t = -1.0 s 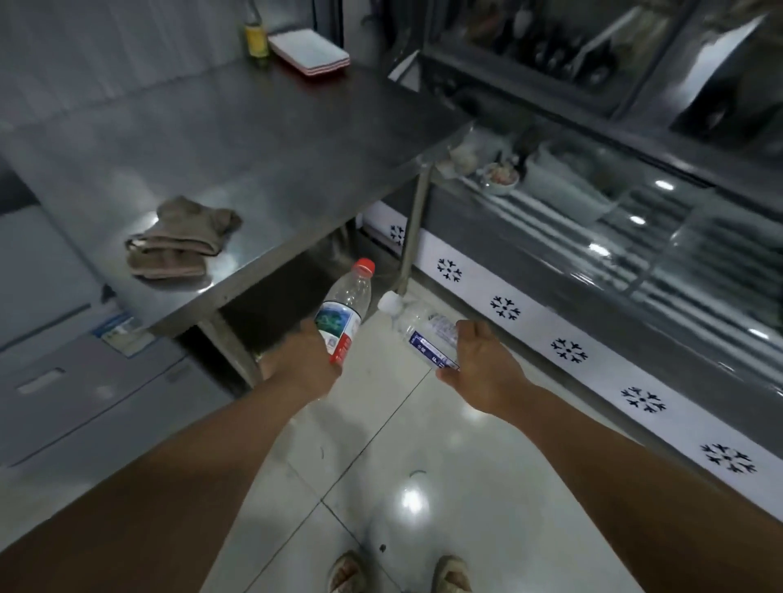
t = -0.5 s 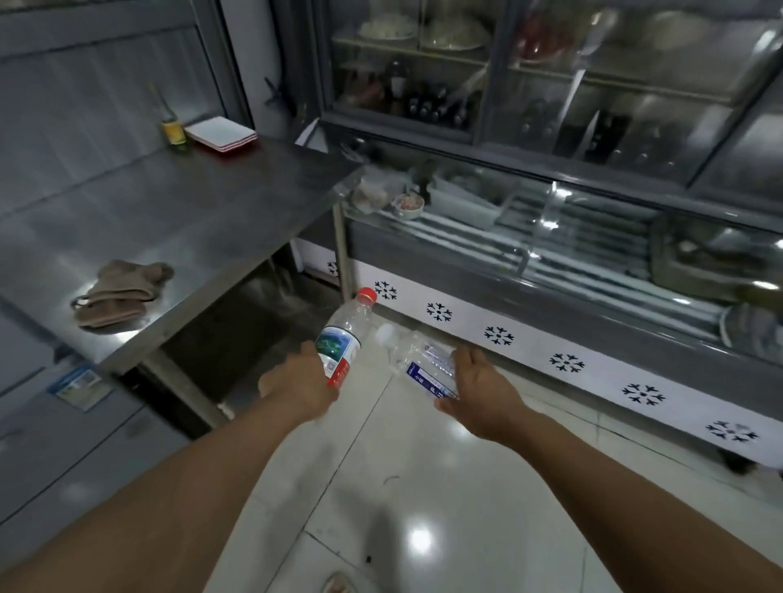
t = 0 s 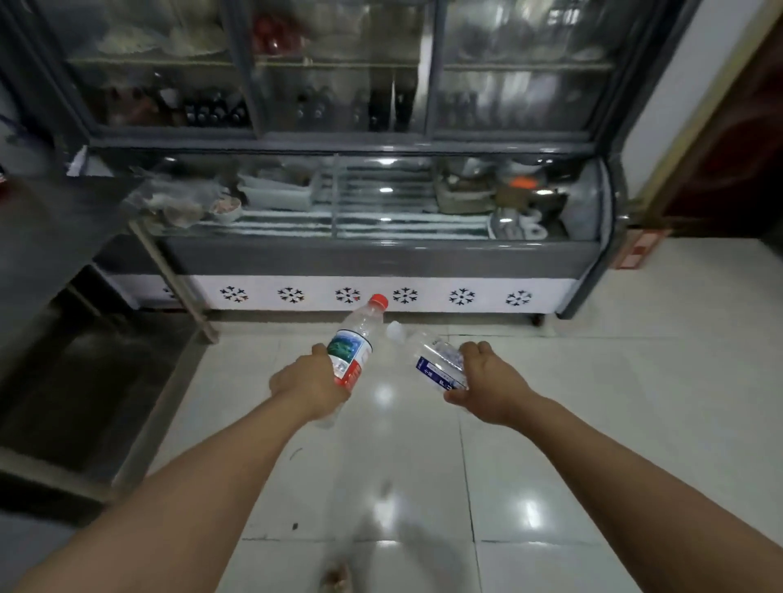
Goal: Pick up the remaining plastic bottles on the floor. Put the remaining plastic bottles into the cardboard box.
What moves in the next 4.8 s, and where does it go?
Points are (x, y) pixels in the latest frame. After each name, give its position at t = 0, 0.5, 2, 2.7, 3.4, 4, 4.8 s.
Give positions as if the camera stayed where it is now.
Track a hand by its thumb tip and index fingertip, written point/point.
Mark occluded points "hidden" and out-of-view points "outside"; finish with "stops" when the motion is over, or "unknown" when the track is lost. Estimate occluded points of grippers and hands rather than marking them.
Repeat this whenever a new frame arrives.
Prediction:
red-capped plastic bottle: (350, 350) (546, 372) outside outside outside outside (756, 119)
white-capped plastic bottle with blue label: (437, 362) (684, 444) outside outside outside outside (753, 106)
left hand: (348, 385)/(322, 357) (524, 400)/(511, 362) outside outside outside outside (771, 123)/(751, 126)
right hand: (441, 389)/(460, 350) (677, 483)/(723, 465) outside outside outside outside (764, 107)/(750, 106)

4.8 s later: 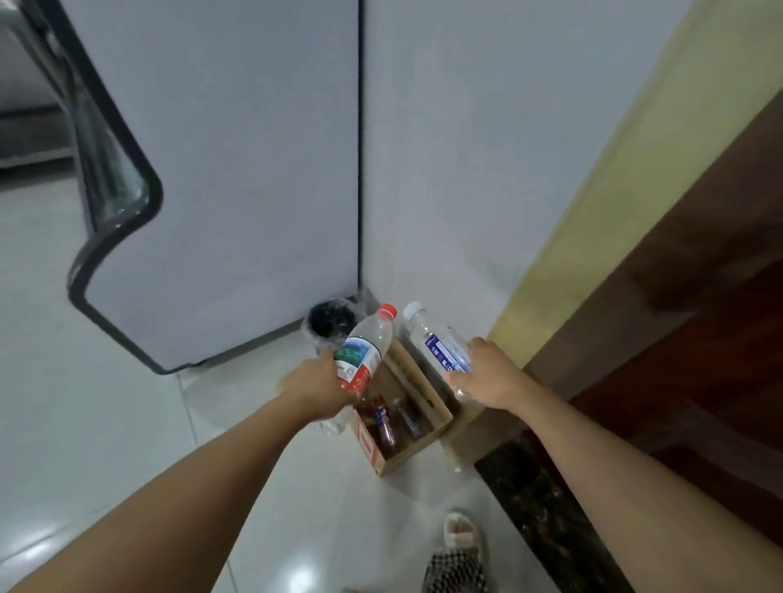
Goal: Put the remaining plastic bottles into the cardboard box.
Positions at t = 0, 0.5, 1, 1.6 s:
red-capped plastic bottle: (360, 357) (376, 364) (382, 390) (376, 402)
white-capped plastic bottle with blue label: (440, 348) (434, 340) (421, 381) (399, 400)
left hand: (362, 393)/(336, 355) (396, 382)/(363, 379) (396, 403)/(374, 403) (388, 412)/(368, 412)
right hand: (443, 372)/(464, 354) (439, 352)/(450, 339) (420, 389)/(431, 383) (398, 407)/(406, 402)

